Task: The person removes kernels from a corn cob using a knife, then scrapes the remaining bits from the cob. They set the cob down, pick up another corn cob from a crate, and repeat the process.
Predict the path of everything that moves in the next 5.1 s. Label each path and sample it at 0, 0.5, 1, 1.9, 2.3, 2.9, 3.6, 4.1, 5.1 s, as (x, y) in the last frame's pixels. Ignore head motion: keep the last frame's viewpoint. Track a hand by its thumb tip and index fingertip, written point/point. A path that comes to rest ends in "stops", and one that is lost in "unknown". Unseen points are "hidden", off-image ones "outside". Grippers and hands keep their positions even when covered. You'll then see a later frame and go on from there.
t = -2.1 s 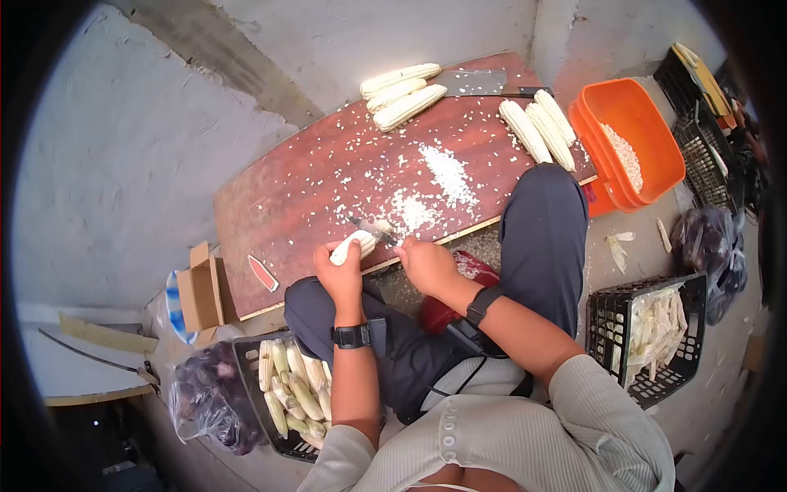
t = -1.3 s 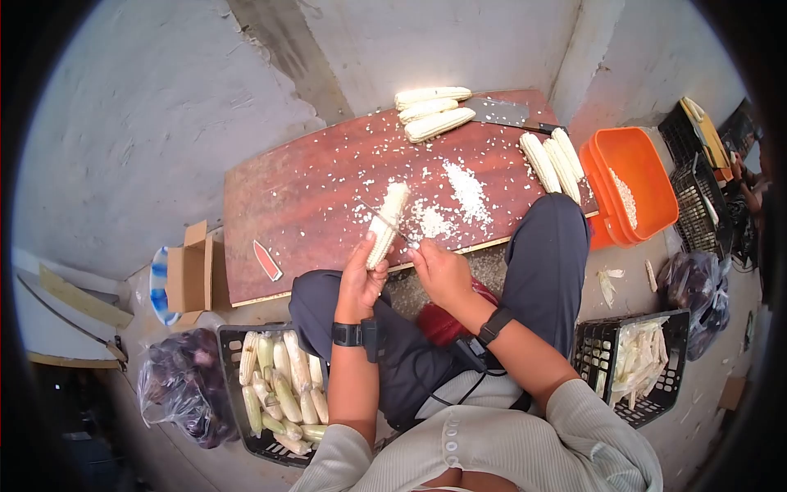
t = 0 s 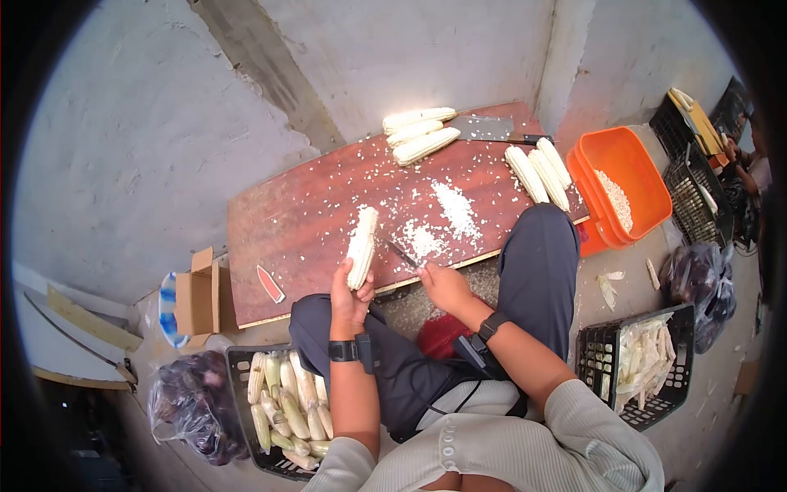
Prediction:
white corn cob: (362, 247) (366, 244) (367, 242) (375, 262) stops
small kitchen knife: (408, 260) (438, 222) (448, 228) (399, 270) (397, 262) (403, 269) (400, 268) (418, 241) (403, 263)
left hand: (348, 259)/(363, 258) (346, 260)/(369, 252) (361, 263)/(363, 240) (375, 266)/(363, 266) (380, 267)/(364, 265) (376, 266)/(363, 266) (378, 265)/(367, 265) (371, 262)/(368, 260) (381, 261)/(363, 251)
right hand: (421, 270)/(430, 276) (446, 237)/(455, 244) (461, 243)/(469, 250) (413, 289)/(422, 286) (413, 274)/(420, 276) (417, 285)/(427, 287) (413, 284)/(422, 285) (422, 258)/(424, 272) (395, 271)/(400, 247)

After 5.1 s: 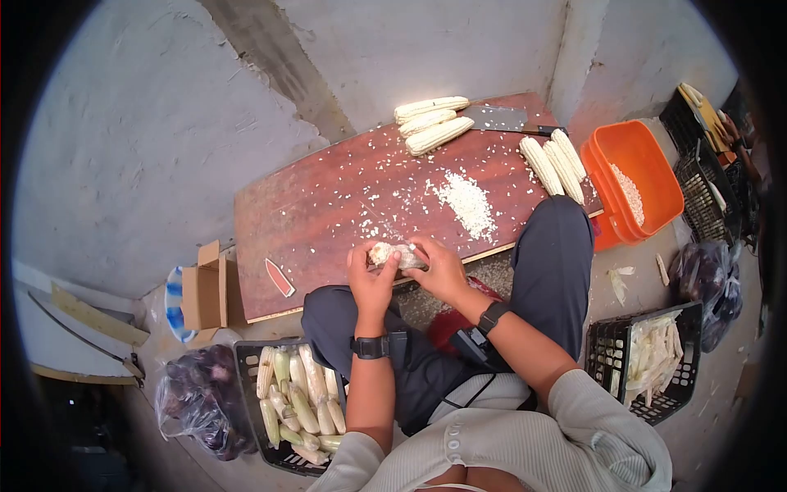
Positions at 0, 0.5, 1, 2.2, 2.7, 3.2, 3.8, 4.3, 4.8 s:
small kitchen knife: (418, 256) (420, 259) (417, 256) (421, 246) (417, 262) (409, 246) (423, 267) (408, 243) (420, 253)
left hand: (396, 254)/(377, 245) (379, 254)/(364, 257) (384, 251)/(376, 258) (372, 253)/(367, 263) (380, 255)/(369, 267) (380, 251)/(368, 262) (380, 253)/(368, 265) (390, 254)/(378, 263) (376, 252)/(365, 262)
right hand: (410, 265)/(415, 240) (434, 275)/(443, 272) (436, 276)/(442, 275) (437, 267)/(442, 267) (434, 280)/(442, 282) (426, 262)/(431, 262) (439, 282)/(445, 283) (425, 261)/(428, 259) (439, 273)/(446, 272)

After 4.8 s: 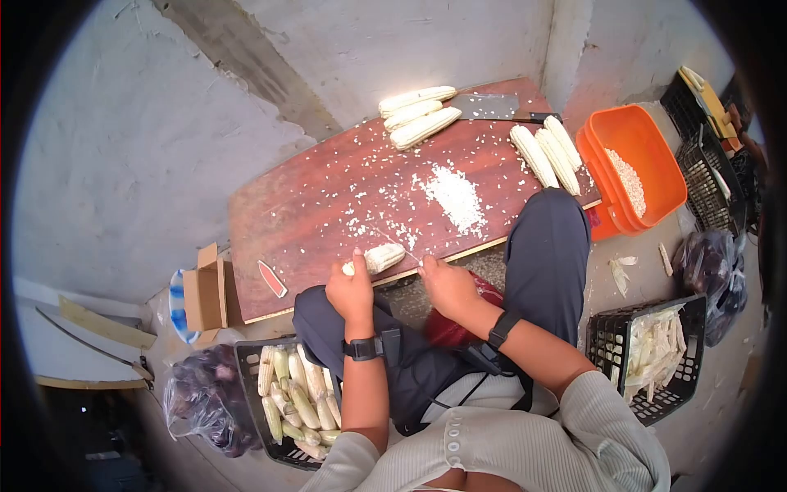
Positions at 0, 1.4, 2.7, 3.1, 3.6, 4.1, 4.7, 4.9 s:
small kitchen knife: (405, 252) (405, 253) (396, 243) (413, 236) (407, 254) (403, 245) (401, 248) (394, 243)
left hand: (359, 253)/(349, 263) (385, 261)/(370, 262) (374, 258)/(363, 266) (371, 263)/(356, 267) (379, 264)/(366, 265) (378, 264)/(363, 269) (375, 266)/(360, 269) (379, 263)/(365, 265)
right hand: (424, 272)/(432, 270) (423, 267)/(426, 267) (413, 257)/(417, 255) (424, 253)/(431, 253) (429, 269)/(434, 267) (417, 260)/(427, 259) (425, 264)/(428, 262) (417, 255)/(421, 255)

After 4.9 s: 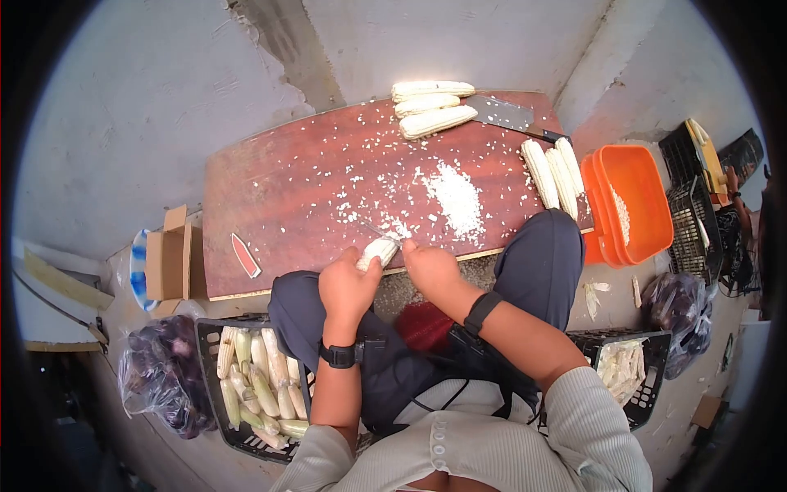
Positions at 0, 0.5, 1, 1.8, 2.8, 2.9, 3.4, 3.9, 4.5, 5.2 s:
small kitchen knife: (390, 237) (415, 226) (403, 255) (411, 233) (393, 234) (404, 231) (398, 251) (387, 237) (404, 254) (395, 241)
right hand: (412, 255)/(416, 255) (421, 243)/(430, 244) (431, 276)/(433, 272) (420, 252)/(430, 251) (407, 254)/(415, 257) (408, 252)/(415, 256) (419, 273)/(421, 273) (409, 256)/(413, 251) (420, 273)/(430, 272) (423, 256)/(426, 254)

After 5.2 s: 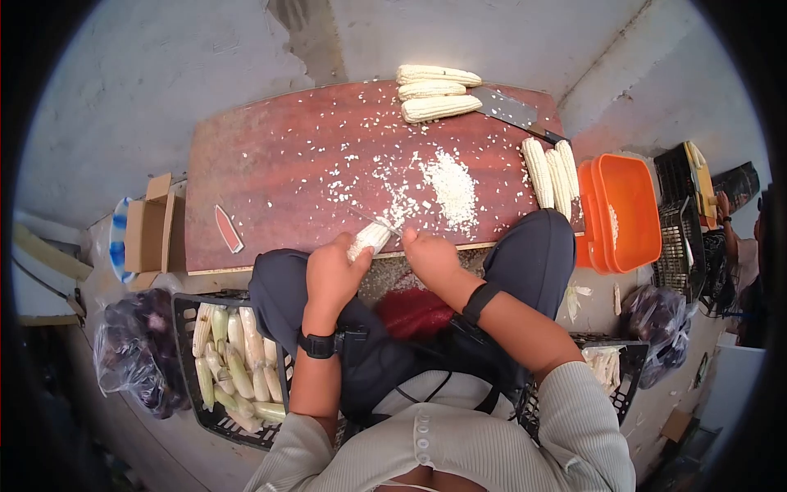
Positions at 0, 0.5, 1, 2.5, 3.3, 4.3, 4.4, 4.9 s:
white corn cob: (370, 240) (360, 242) (356, 218) (372, 243) (368, 243) (363, 244) (365, 243) (362, 237)
small kitchen knife: (386, 225) (408, 209) (397, 232) (379, 219) (388, 243) (396, 246) (398, 253) (379, 229)
left hand: (369, 249)/(353, 245) (358, 256)/(339, 244) (352, 239)/(334, 226) (377, 250)/(358, 243) (372, 252)/(354, 242) (361, 245)/(342, 245) (361, 244)/(343, 244) (357, 239)/(343, 241)
right hand: (414, 243)/(417, 241) (423, 233)/(427, 233) (415, 251)/(424, 254) (391, 237)/(405, 239) (403, 268)/(414, 269) (412, 268)/(422, 268) (414, 274)/(420, 275) (395, 244)/(402, 247)

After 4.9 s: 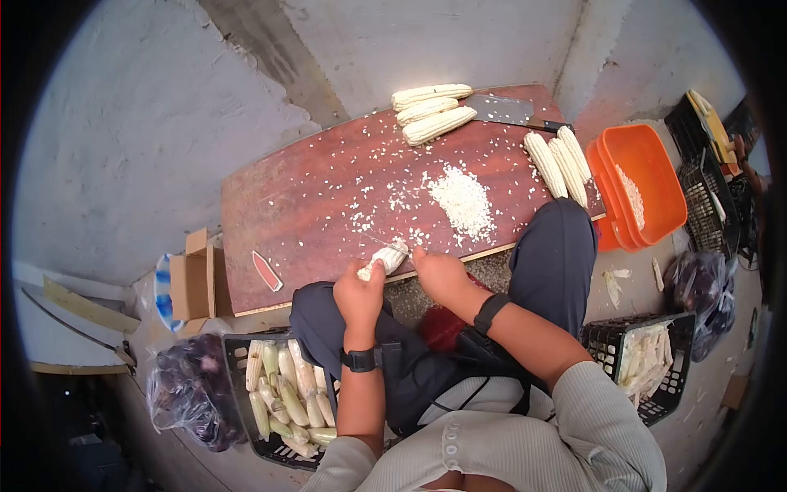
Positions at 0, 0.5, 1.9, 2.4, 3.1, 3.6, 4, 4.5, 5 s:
small kitchen knife: (401, 250) (409, 247) (418, 257) (400, 237) (421, 245) (416, 239) (423, 253) (413, 244) (435, 224)
left hand: (379, 262)/(367, 266) (375, 262)/(363, 268) (379, 261)/(364, 267) (380, 260)/(367, 266) (378, 263)/(370, 271) (394, 264)/(376, 267) (386, 261)/(369, 265) (396, 266)/(376, 268) (393, 269)/(372, 272)
right hand: (417, 261)/(425, 263) (424, 267)/(436, 271) (440, 274)/(446, 274) (415, 255)/(425, 255) (436, 262)/(445, 264) (430, 259)/(438, 259) (435, 268)/(446, 269) (436, 263)/(439, 262) (437, 243)/(444, 242)

